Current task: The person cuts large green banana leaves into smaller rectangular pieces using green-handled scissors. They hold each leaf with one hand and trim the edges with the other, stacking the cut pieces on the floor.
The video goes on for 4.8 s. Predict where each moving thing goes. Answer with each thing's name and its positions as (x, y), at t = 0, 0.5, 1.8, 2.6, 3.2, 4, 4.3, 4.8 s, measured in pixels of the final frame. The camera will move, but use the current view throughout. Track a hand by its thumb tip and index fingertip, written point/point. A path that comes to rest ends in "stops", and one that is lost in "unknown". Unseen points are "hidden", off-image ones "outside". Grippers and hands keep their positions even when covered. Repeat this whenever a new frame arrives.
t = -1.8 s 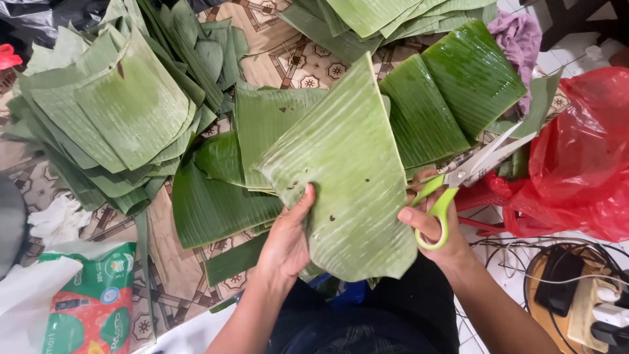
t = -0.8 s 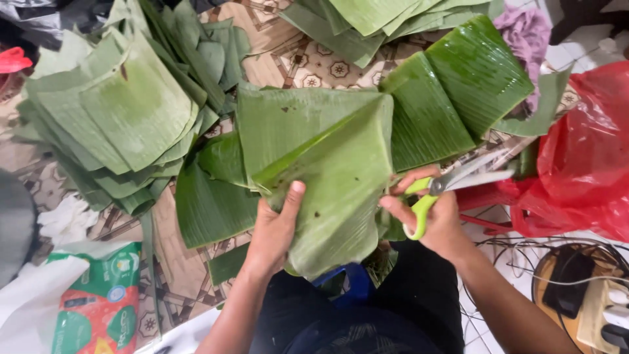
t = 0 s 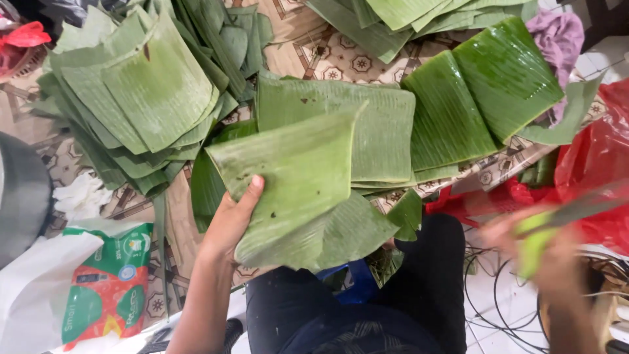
green-handled scissors: (555, 220) (421, 215) (397, 212) (408, 202) (412, 205) (413, 198) (427, 187) (413, 175)
irregular banana leaf piece with dark spots: (290, 187) (322, 178) (328, 184) (343, 201) (346, 207) (345, 212) (327, 204) (329, 198)
left hand: (259, 176)/(251, 174) (270, 180)/(277, 181) (295, 191)/(303, 185) (310, 198)/(320, 197) (314, 211)/(323, 209) (314, 212)/(325, 212) (296, 193)/(291, 192) (298, 198)/(300, 186)
right hand: (501, 241)/(513, 222) (398, 254)/(402, 209) (375, 244)/(381, 236) (384, 230)/(387, 219) (388, 232)/(392, 225) (390, 223)/(396, 228) (390, 211)/(401, 192) (376, 204)/(385, 189)

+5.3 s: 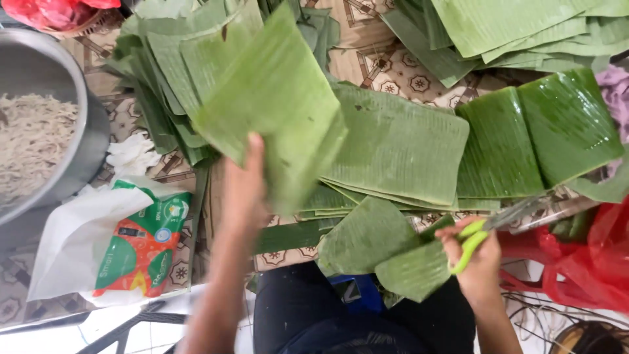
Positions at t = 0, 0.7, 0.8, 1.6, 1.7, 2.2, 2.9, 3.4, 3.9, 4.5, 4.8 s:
green-handled scissors: (486, 226) (430, 249) (431, 241) (442, 246) (442, 249) (439, 229) (426, 284) (419, 267) (417, 273) stops
irregular banana leaf piece with dark spots: (273, 108) (243, 62) (250, 75) (238, 80) stops
rectangular banana leaf piece with a dark blemish: (393, 146) (393, 146) (393, 146) (395, 140) (397, 140) (373, 171) (364, 165) (363, 169) (368, 172) (372, 181) (365, 188)
left hand: (254, 133)/(248, 134) (222, 33)/outside (251, 44)/(241, 4) (326, 150)/(312, 148) (327, 150)/(314, 150) (315, 204)/(309, 199) (390, 227)/(391, 236) (383, 241)/(380, 224) (385, 232)/(381, 218) (391, 242)/(379, 228) (387, 251)/(382, 239)
right hand: (446, 240)/(458, 228) (407, 260)/(416, 247) (405, 255)/(412, 244) (414, 261)/(418, 252) (420, 261)/(415, 255) (428, 239)/(410, 236) (416, 301)/(408, 296) (408, 275)/(399, 284) (399, 288)/(402, 299) (398, 284)/(397, 294) (403, 278)/(398, 292)

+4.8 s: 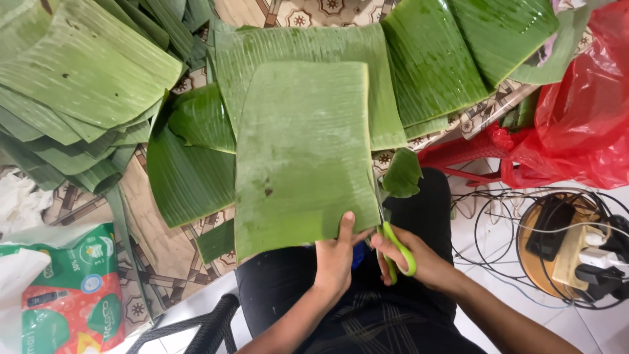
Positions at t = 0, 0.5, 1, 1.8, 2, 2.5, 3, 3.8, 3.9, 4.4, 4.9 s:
green-handled scissors: (383, 224) (383, 225) (378, 224) (377, 229) (376, 227) (376, 218) (374, 210) (379, 185) (378, 180) (385, 172) outside
rectangular banana leaf piece with a dark blemish: (305, 155) (306, 166) (304, 180) (306, 202) (304, 202) (304, 205) (303, 209) (299, 219) (293, 218) (279, 214) (308, 97)
left hand: (350, 214)/(343, 199) (349, 227)/(344, 215) (348, 240)/(355, 251) (346, 268)/(354, 286) (345, 268)/(351, 278) (341, 273)/(347, 276) (338, 279)/(344, 300) (326, 293)/(331, 294) (325, 293)/(331, 299) (335, 276)/(339, 311) (350, 258)/(355, 235)
right hand: (373, 237)/(373, 250) (368, 237)/(377, 255) (365, 231)/(370, 260) (365, 235)/(360, 259) (359, 240)/(357, 249) (360, 227)/(355, 235) (359, 219)/(355, 228) (360, 193)/(379, 209) (358, 193)/(366, 204) (351, 200)/(364, 189) outside

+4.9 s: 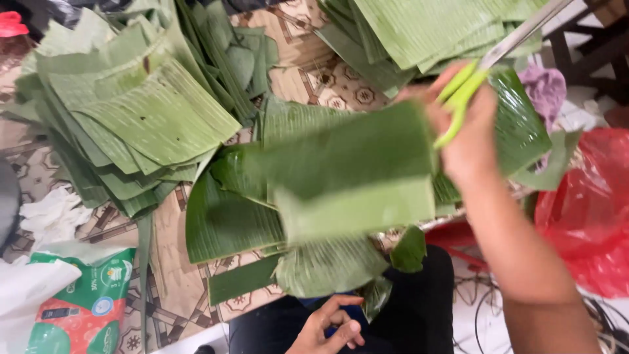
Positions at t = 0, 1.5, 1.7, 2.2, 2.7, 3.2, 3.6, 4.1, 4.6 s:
green-handled scissors: (482, 67) (514, 21) (519, 22) (546, 132) (471, 251) (413, 295) (384, 301) (383, 296) (382, 303)
rectangular banana leaf piece with a dark blemish: (344, 172) (473, 17) (480, 25) (480, 25) hidden hidden hidden hidden hidden
rectangular wet banana leaf piece: (300, 120) (300, 120) (300, 120) (341, 166) (342, 176) (314, 197) (309, 198) (306, 199) (307, 205)
left hand: (357, 324)/(363, 302) (308, 226)/(311, 214) (297, 219)/(290, 210) (278, 169)/(263, 169) (278, 175)/(269, 175) (337, 246)/(333, 238) (350, 246)/(342, 258) (347, 263)/(338, 248) (347, 269)/(336, 255)
right hand: (425, 88)/(436, 87) (528, 29)/(512, 8) (534, 20)/(522, 18) (516, 119)/(512, 131) (446, 264)/(444, 250) (402, 322)/(395, 317) (377, 331)/(370, 322) (376, 320)/(365, 316) (372, 327)/(371, 333)

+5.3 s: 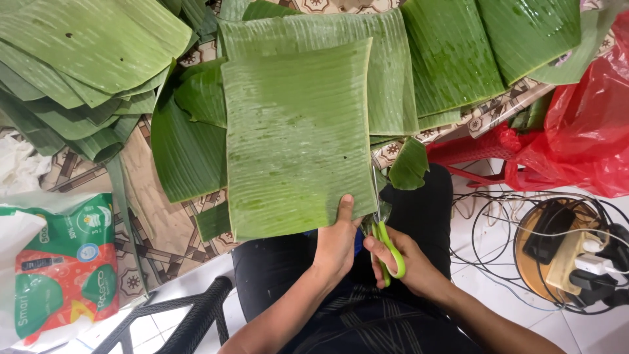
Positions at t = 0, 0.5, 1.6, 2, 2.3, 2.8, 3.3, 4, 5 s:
green-handled scissors: (379, 222) (382, 223) (385, 206) (396, 194) (390, 211) (392, 203) (387, 204) (400, 193) (392, 197)
rectangular wet banana leaf piece: (300, 143) (303, 155) (309, 177) (319, 180) (311, 174) (317, 172) (314, 178) (317, 192) (314, 187)
left hand: (348, 195)/(351, 192) (350, 209)/(349, 196) (352, 230)/(343, 222) (353, 240)/(342, 236) (348, 232)/(342, 226) (350, 234)/(342, 233) (351, 237)/(337, 228) (356, 244)/(345, 261) (351, 244)/(346, 236)
right hand: (365, 240)/(363, 244) (367, 235)/(363, 244) (370, 218)/(371, 230) (381, 204)/(382, 220) (378, 222)/(380, 238) (375, 219)/(385, 232) (370, 216)/(369, 226) (388, 201)/(372, 199) (378, 208)/(375, 216)

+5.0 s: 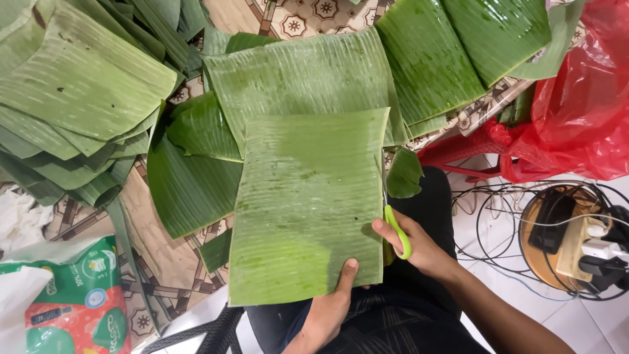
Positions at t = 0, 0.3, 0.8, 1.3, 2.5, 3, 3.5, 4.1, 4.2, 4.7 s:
green-handled scissors: (387, 208) (384, 208) (384, 202) (390, 194) (385, 171) (381, 153) (425, 50) outside outside outside
rectangular wet banana leaf piece: (310, 206) (309, 206) (308, 212) (312, 215) hidden hidden (310, 151) outside outside outside
left hand: (352, 260)/(347, 251) (355, 261)/(364, 272) (354, 263)/(371, 289) (351, 269)/(320, 265) unknown
right hand: (374, 221)/(373, 229) (369, 218)/(362, 224) (370, 213)/(368, 224) (374, 206)/(390, 223) (366, 180)/(376, 196) (361, 167)/(367, 182) (397, 71)/(398, 72) outside outside outside

